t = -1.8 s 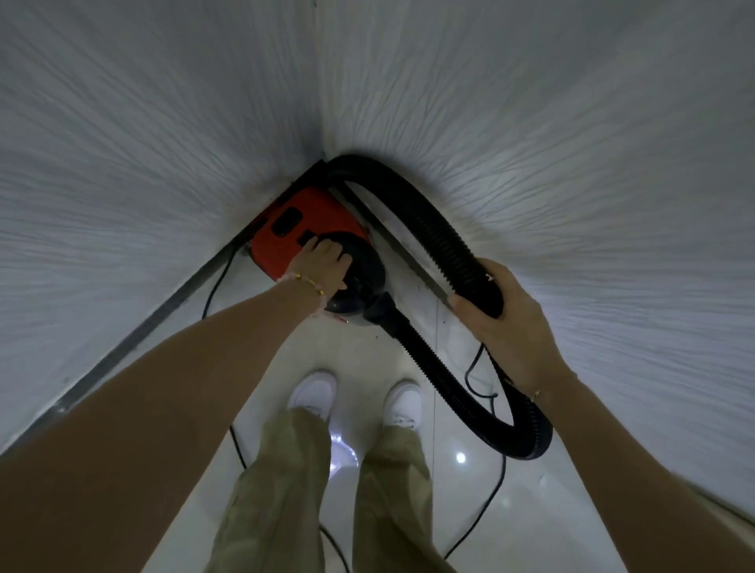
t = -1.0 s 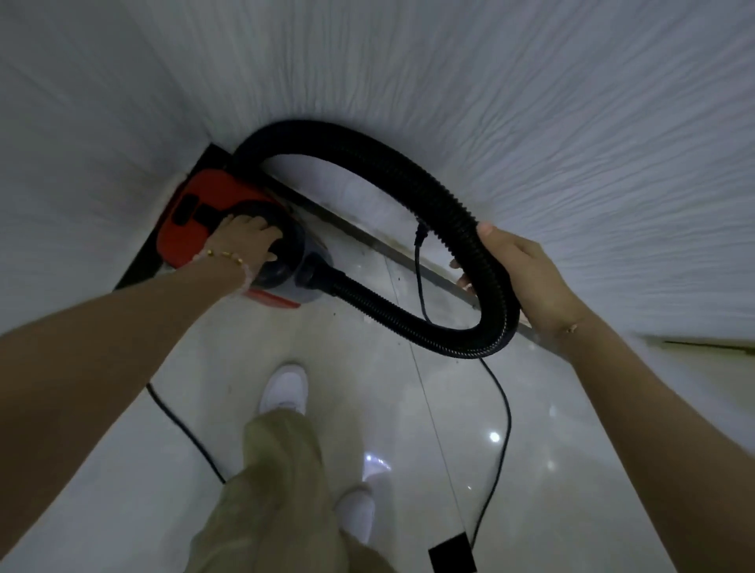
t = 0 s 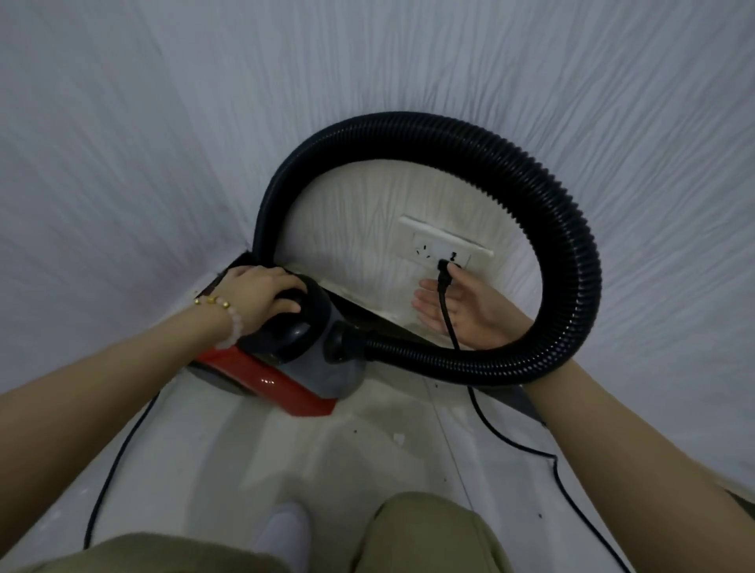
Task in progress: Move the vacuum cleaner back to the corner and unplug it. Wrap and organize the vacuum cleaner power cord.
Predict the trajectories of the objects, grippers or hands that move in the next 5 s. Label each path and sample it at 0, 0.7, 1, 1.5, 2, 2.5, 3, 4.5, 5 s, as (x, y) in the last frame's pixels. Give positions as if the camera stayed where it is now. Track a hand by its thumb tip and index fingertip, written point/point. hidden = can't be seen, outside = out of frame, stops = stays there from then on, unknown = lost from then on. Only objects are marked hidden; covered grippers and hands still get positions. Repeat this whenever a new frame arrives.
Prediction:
black power cord with plug: (472, 396) (449, 434) (489, 478) (521, 541) (469, 535) (389, 534) outside outside outside
left hand: (301, 300)/(306, 282) (295, 303)/(301, 284) (294, 305)/(298, 286) (290, 306)/(295, 287) (292, 305)/(300, 286) (296, 303)/(304, 290) (300, 297)/(307, 286) (217, 524)/(205, 527) (240, 493)/(239, 514)
right hand: (442, 265)/(417, 284) (430, 287)/(419, 299) (486, 305)/(482, 319) (502, 426)/(477, 430) (458, 436)/(434, 450) (405, 486)/(389, 458) (363, 556)/(350, 549) outside outside

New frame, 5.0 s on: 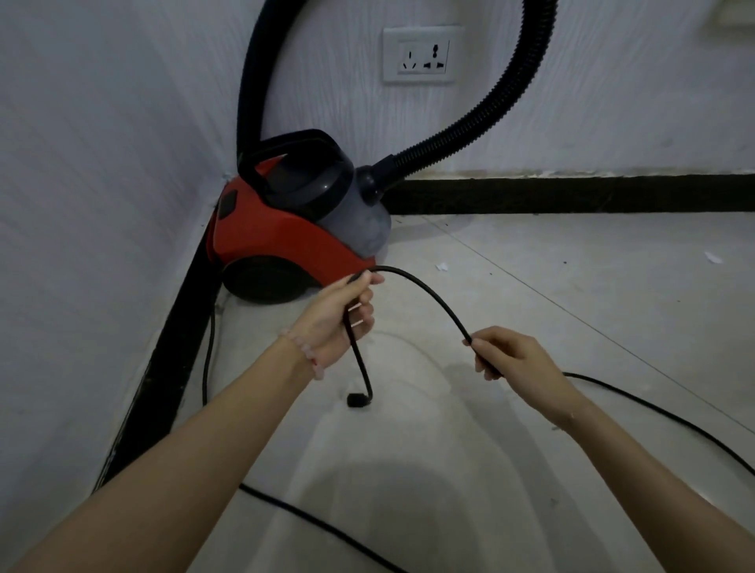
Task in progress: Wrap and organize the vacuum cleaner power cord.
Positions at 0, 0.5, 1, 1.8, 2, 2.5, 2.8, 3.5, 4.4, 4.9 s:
black power cord with plug: (419, 284) (386, 340) (366, 355) (380, 381) (355, 360) (381, 354) (355, 348) (313, 324) (396, 404) (364, 350)
left hand: (372, 274)/(383, 280) (371, 290)/(357, 255) (312, 267)/(309, 260) (427, 364)/(425, 374) (373, 303)/(377, 308) (400, 320)/(406, 311) (363, 286)/(359, 304) (291, 260)/(294, 279) (439, 373)/(430, 381) (367, 300)/(369, 305)
right hand: (474, 339)/(462, 348) (412, 405)/(399, 417) (464, 423)/(455, 441) (447, 362)/(464, 364) (485, 357)/(479, 358) (418, 381)/(393, 358) (417, 403)/(388, 381) (482, 393)/(469, 414) (423, 370)/(453, 354) (458, 361)/(442, 332)

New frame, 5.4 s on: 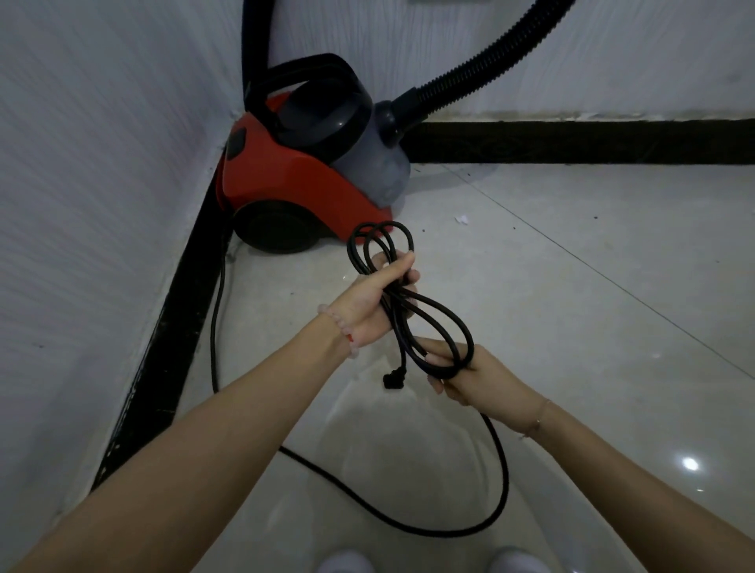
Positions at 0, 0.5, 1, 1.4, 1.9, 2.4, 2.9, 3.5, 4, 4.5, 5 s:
black power cord with plug: (403, 301) (308, 260) (314, 239) (434, 285) (499, 290) (606, 265) (523, 313) (490, 322) (478, 328) (489, 304) (476, 295)
left hand: (414, 257)/(403, 266) (276, 223)/(287, 230) (282, 206)/(283, 218) (454, 245)/(470, 251) (454, 281)/(448, 270) (445, 399)/(443, 398) (403, 277)/(406, 299) (414, 298)/(412, 301) (416, 285)/(430, 301) (426, 334)/(418, 350) (292, 284)/(280, 286)
right hand: (425, 352)/(403, 348) (443, 410)/(420, 413) (460, 366)/(449, 350) (413, 297)/(423, 262) (463, 263)/(484, 285) (577, 228)/(611, 243) (477, 301)/(479, 296) (445, 313)/(471, 333) (438, 309)/(453, 317) (458, 272)/(465, 291) (447, 265)/(469, 287)

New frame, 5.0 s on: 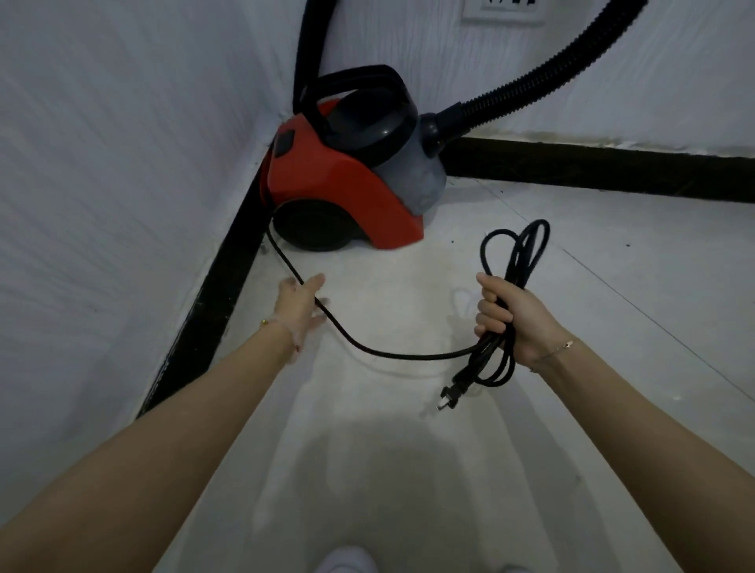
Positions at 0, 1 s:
black power cord with plug: (505, 307) (325, 299)
left hand: (324, 279)/(311, 280) (315, 268)/(321, 266)
right hand: (479, 275)/(499, 298) (311, 293)/(302, 294)

